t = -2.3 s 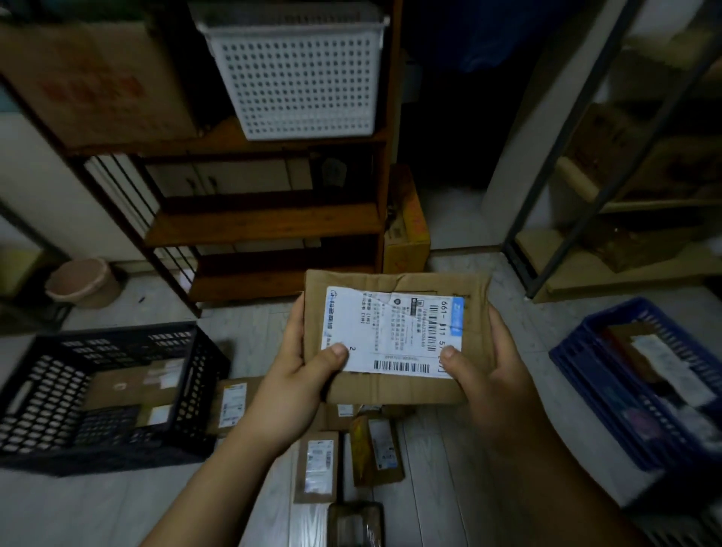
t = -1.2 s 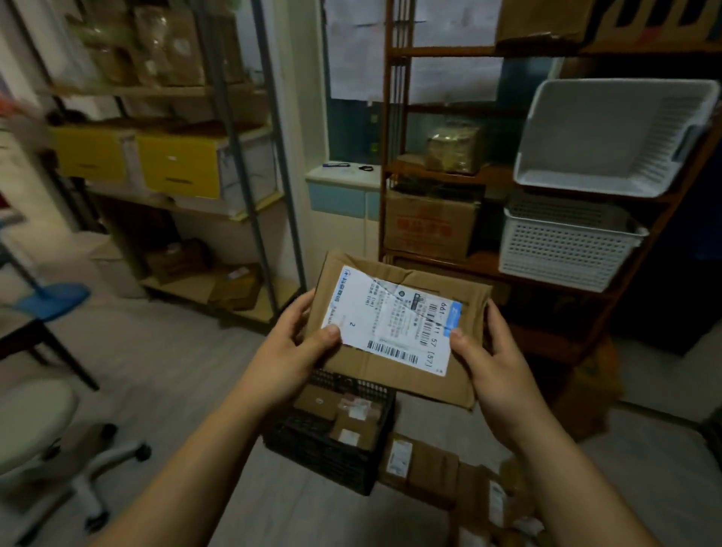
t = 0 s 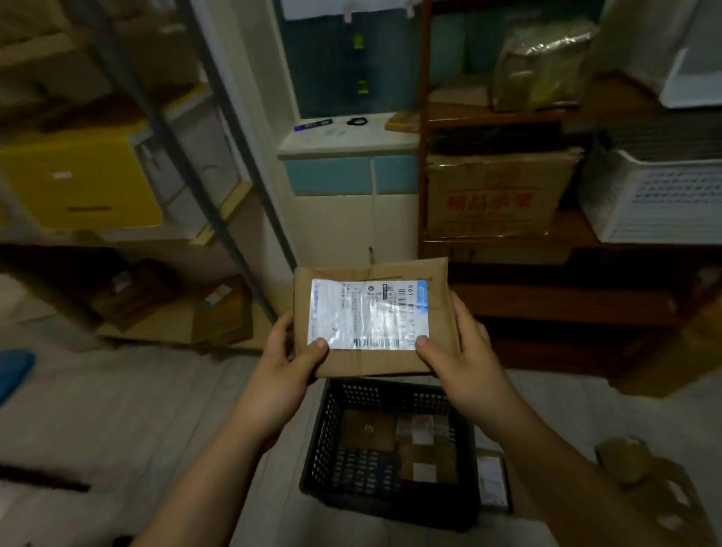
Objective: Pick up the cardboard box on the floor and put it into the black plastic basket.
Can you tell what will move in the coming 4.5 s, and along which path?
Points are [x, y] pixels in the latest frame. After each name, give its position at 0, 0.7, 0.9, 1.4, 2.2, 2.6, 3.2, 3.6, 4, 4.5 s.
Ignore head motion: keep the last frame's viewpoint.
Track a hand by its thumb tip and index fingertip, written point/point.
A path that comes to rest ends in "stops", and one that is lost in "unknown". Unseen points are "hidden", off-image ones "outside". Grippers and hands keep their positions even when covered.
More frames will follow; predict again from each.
flat cardboard box with white and blue label: [375, 319] [336, 380] [354, 421] [365, 449] [364, 469] [363, 467] stops
left hand: [323, 336]/[305, 301] [309, 386]/[309, 364] [333, 427]/[335, 412] [355, 459]/[350, 432] [358, 472]/[354, 450] [358, 469]/[358, 445] [354, 467]/[353, 443] [345, 446]/[338, 433] [321, 440]/[323, 403] outside
right hand: [418, 333]/[444, 281] [342, 394]/[373, 366] [363, 434]/[378, 400] [365, 465]/[378, 435] [373, 480]/[384, 455] [374, 482]/[379, 455] [368, 471]/[370, 454] [382, 451]/[389, 454] [392, 461]/[412, 431] outside

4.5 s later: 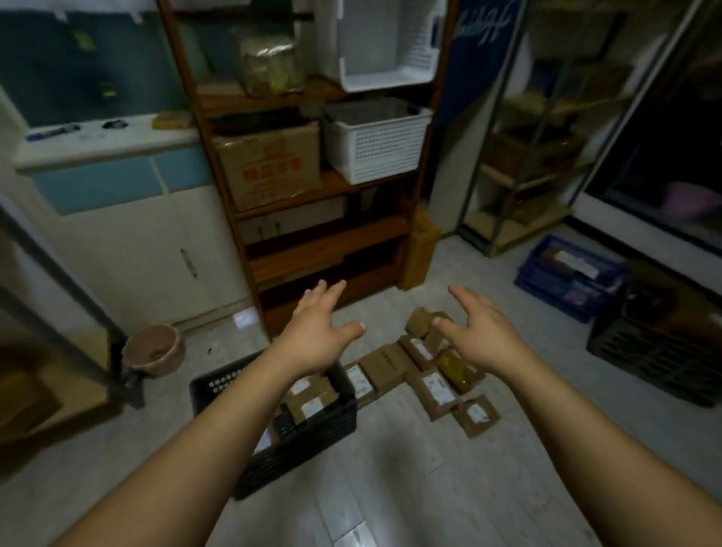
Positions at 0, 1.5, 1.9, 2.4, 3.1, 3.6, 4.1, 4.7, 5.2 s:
cardboard box with red and yellow tape: [456, 370] [456, 370] [456, 370] [461, 368] [440, 333] [449, 301] [463, 233] [521, 155] [434, 197]
left hand: [364, 318]/[344, 272] [534, 254]/[504, 245] [525, 286]/[516, 274] [478, 358]/[463, 354] [458, 336]/[445, 331] [474, 315]/[457, 303] [506, 238]/[475, 229] [605, 148]/[543, 148] [485, 168]/[436, 173]
right hand: [432, 313]/[450, 280] [579, 252]/[570, 239] [549, 270]/[537, 261] [482, 354]/[478, 349] [467, 327]/[462, 319] [478, 306]/[472, 293] [510, 223]/[506, 204] [599, 114]/[590, 109] [531, 171]/[520, 139]

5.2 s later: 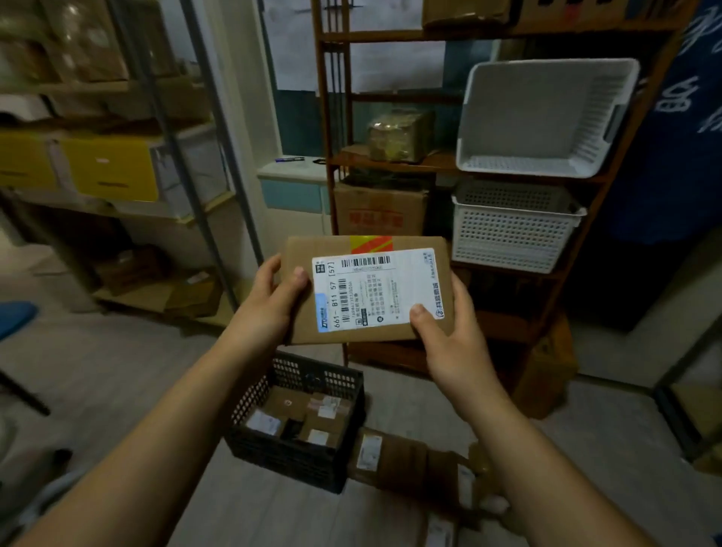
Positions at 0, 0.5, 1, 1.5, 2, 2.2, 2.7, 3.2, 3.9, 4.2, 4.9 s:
cardboard box with red and yellow tape: [368, 289] [263, 274] [272, 258] [269, 268] [283, 325] [292, 355] [297, 423] [302, 434] [310, 406] [319, 399] [330, 397]
left hand: [305, 266]/[293, 254] [223, 271]/[222, 247] [247, 258]/[237, 237] [250, 278]/[260, 254] [264, 318]/[271, 307] [277, 339]/[281, 339] [288, 406]/[290, 407] [291, 426]/[297, 420] [298, 397]/[298, 386] [308, 394]/[305, 382] [314, 405]/[320, 389]
right hand: [414, 304]/[437, 262] [297, 288]/[330, 259] [287, 277]/[321, 252] [268, 274]/[307, 269] [280, 340]/[313, 321] [298, 363]/[321, 354] [307, 411]/[319, 411] [307, 435]/[324, 422] [320, 402]/[335, 388] [323, 408]/[332, 391] [332, 410]/[343, 394]

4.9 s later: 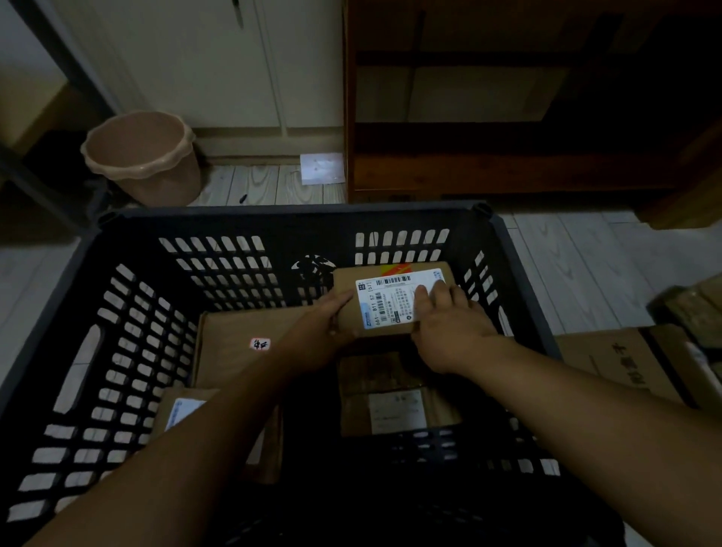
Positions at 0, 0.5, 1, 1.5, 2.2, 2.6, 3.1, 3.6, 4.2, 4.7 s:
left hand: [358, 332]/[350, 285] [317, 297]/[295, 227] unknown
right hand: [414, 329]/[422, 279] [488, 304]/[495, 244] unknown

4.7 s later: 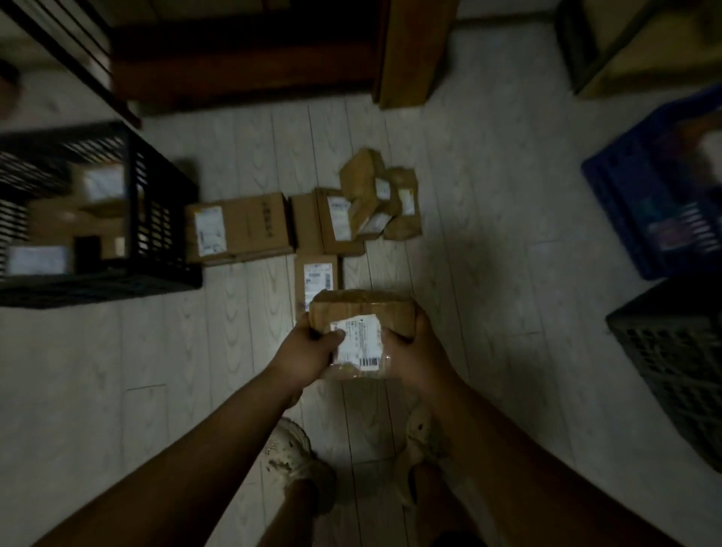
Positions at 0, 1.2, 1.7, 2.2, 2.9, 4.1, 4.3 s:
small taped cardboard box with torn label: [361, 335] hidden hidden hidden hidden [8, 200] [25, 205]

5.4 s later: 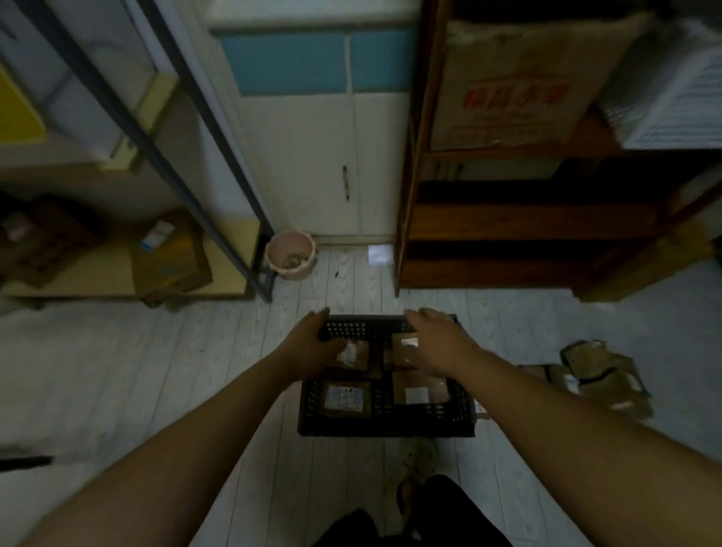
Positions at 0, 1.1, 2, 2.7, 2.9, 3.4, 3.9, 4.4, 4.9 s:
cardboard box with white label and blue scribble: [584, 458] [584, 458] [584, 458] [584, 458] [576, 462] [588, 435] [624, 402] [634, 396] [644, 400]
left hand: [346, 337]/[329, 304] outside outside [590, 472]/[560, 453] [578, 472]/[562, 461] [587, 438]/[583, 430] [601, 402]/[606, 390] [624, 417]/[614, 387] [622, 422]/[592, 392]
right hand: [399, 348]/[405, 313] outside outside [609, 475]/[610, 461] [585, 469]/[577, 455] [599, 438]/[588, 428] [643, 415]/[646, 400] [642, 412]/[653, 397] [674, 408]/[677, 378]

